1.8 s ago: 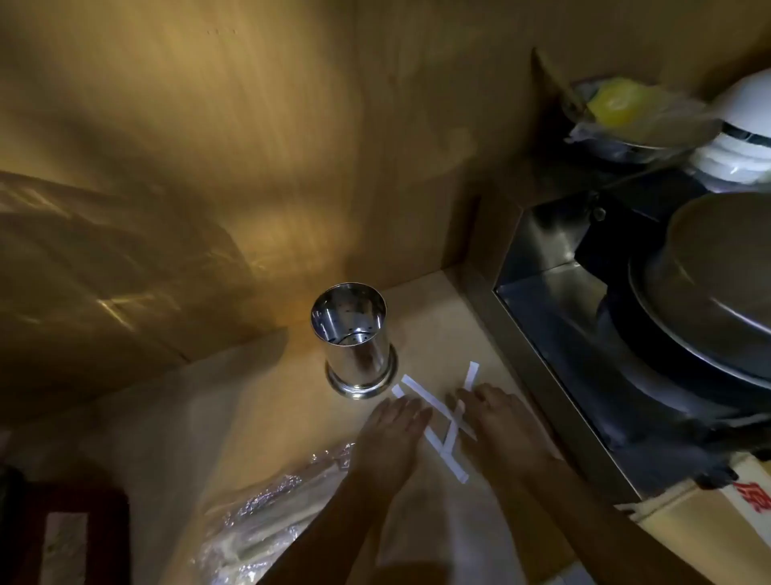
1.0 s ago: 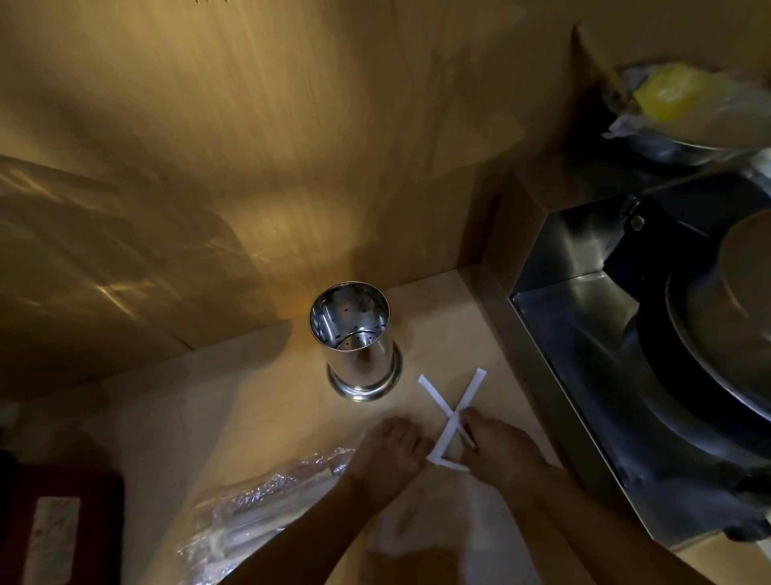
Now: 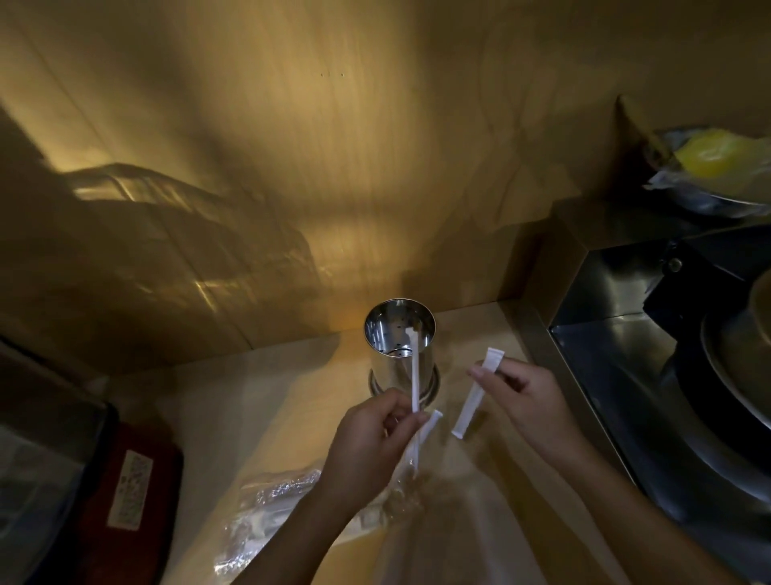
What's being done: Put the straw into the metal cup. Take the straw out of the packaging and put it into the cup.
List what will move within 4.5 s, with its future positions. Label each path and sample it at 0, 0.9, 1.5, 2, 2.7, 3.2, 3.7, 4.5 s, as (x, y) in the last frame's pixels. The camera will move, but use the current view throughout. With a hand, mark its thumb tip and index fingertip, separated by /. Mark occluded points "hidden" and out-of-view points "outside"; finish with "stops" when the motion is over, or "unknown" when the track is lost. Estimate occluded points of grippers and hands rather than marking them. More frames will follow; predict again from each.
white paper-wrapped straw: (422, 434) (384, 332) stops
white paper-wrapped straw: (477, 393) (398, 329) stops
white paper-wrapped straw: (416, 392) (432, 472) (438, 467) (408, 421) (369, 349) hidden hidden hidden
bundle of paper-wrapped straws: (295, 516) (295, 516) (295, 516) (295, 516) (295, 516) (297, 532) (284, 504) (278, 521)
clear plastic packaging: (307, 513) (307, 513) (307, 513) (307, 513) (307, 513) (292, 525) (284, 482) (287, 478)
left hand: (427, 411)/(421, 425) (370, 340)/(363, 339) (365, 479)/(348, 449) (363, 487)/(349, 476) (364, 480)/(347, 451) (323, 505)/(312, 470) (277, 522)/(287, 504) (273, 555)/(285, 516)
right hand: (471, 370)/(471, 391) (445, 338)/(441, 342) (435, 443)/(450, 441) (403, 411)/(408, 416) (410, 325)/(409, 331) (353, 498)/(349, 467) (349, 519)/(334, 503) (355, 537)/(335, 504)

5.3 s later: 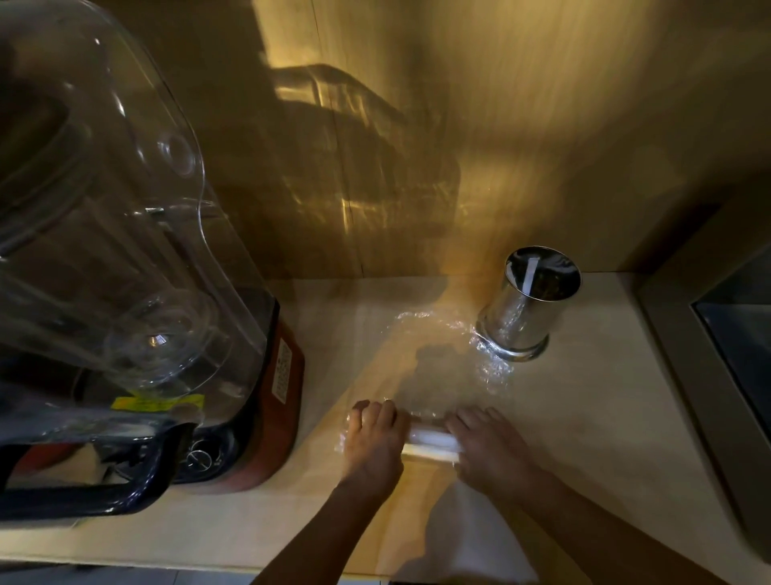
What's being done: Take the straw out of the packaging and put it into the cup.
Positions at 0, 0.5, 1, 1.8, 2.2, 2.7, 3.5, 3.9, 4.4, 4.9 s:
bundle of paper-wrapped straws: (416, 440) (429, 474) (443, 496) (430, 442) (444, 404) (501, 363) (542, 384) (589, 352) (530, 374) (520, 383)
clear plastic packaging: (428, 388) (434, 413) (428, 423) (393, 370) (409, 334) (423, 307) (454, 344) (482, 346) (511, 333) (497, 341)
left hand: (389, 447)/(404, 424) (432, 499)/(424, 489) (427, 495)/(432, 458) (432, 311)/(442, 309) (425, 258)/(426, 261) (394, 243)/(394, 244) (411, 284)/(417, 285) (427, 297)/(429, 298) (443, 289)/(441, 295) (527, 308)/(520, 296)
right hand: (463, 472)/(450, 436) (448, 470)/(458, 468) (495, 422)/(493, 418) (476, 401)/(478, 405) (497, 377)/(499, 365) (555, 321)/(558, 323) (601, 329)/(598, 332) (631, 291)/(630, 291) (671, 294)/(661, 293) (654, 317)/(653, 314)

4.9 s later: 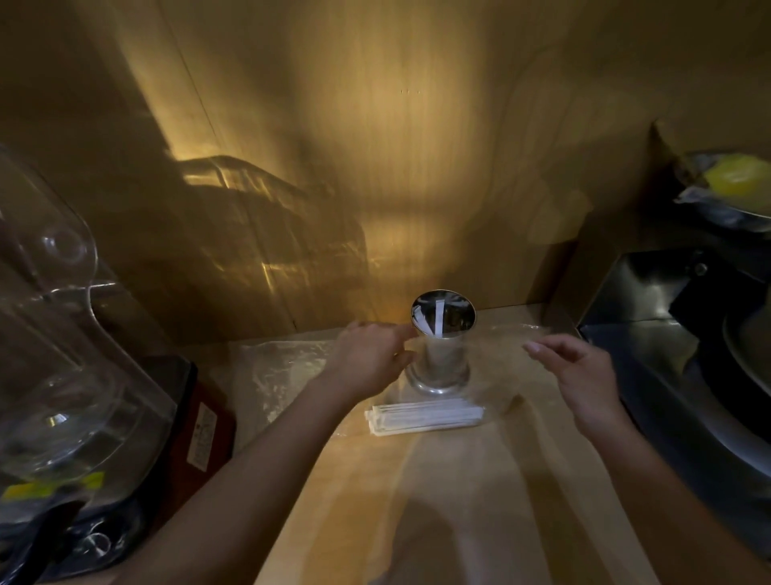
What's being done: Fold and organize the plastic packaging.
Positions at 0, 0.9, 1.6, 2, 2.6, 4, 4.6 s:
bundle of paper-wrapped straws: (425, 417) (466, 340) (591, 311) (580, 303) (479, 294) (443, 297) (432, 304)
clear plastic packaging: (398, 380) (458, 271) (550, 236) (540, 234) (467, 210) (416, 199) (415, 243)
left hand: (418, 347)/(414, 336) (449, 197)/(442, 204) (515, 135)/(506, 148) (487, 152)/(489, 159) (401, 174)/(401, 182) (332, 218)/(334, 210) (325, 221)/(337, 211)
right hand: (525, 343)/(524, 341) (562, 352)/(560, 345) (748, 316)/(752, 306) (747, 279)/(736, 273) (631, 212)/(640, 187) (508, 211)/(503, 209) (492, 222)/(549, 174)

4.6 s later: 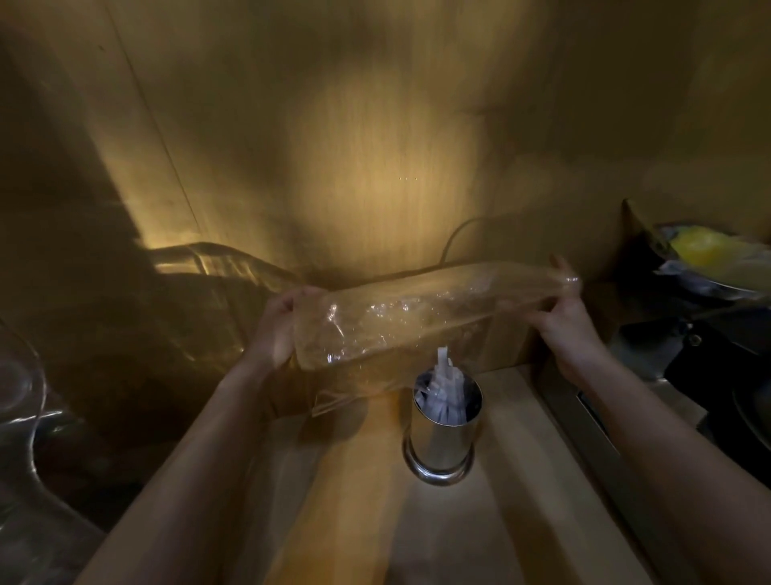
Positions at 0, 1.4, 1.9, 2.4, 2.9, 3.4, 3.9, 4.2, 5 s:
clear plastic packaging: (422, 328) (357, 321) (357, 332) (356, 346) (343, 367) (391, 368) (385, 349) (385, 347) (373, 372)
left hand: (320, 307)/(337, 300) (262, 249)/(267, 241) unknown
right hand: (500, 304)/(547, 253) (449, 362)/(447, 352) (447, 388)/(441, 379) (466, 266)/(449, 281) (470, 293)/(461, 282) (484, 293)/(476, 277) (486, 323)/(490, 269) (480, 325)/(482, 280) (427, 343)/(431, 335)

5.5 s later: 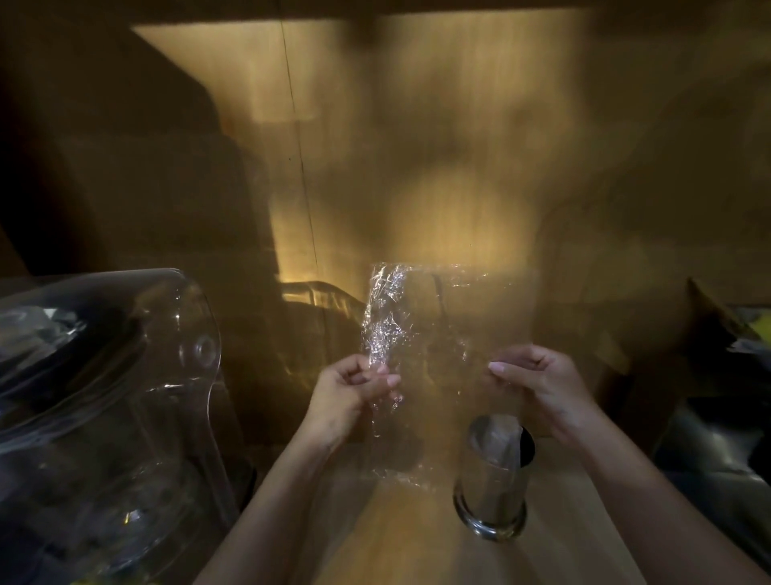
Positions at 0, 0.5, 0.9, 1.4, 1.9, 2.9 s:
clear plastic packaging: (446, 376) (448, 388) (461, 454) (466, 512) (409, 485) (392, 554)
left hand: (401, 386)/(386, 378) (393, 378)/(386, 372) (371, 406)/(386, 414) (431, 454)/(431, 427) (412, 464)/(405, 459) (364, 578)/(354, 554)
right hand: (490, 373)/(490, 357) (502, 388)/(495, 382) (524, 414)/(522, 417) (487, 438)/(484, 450) (454, 446)/(448, 418) (408, 540)/(413, 515)

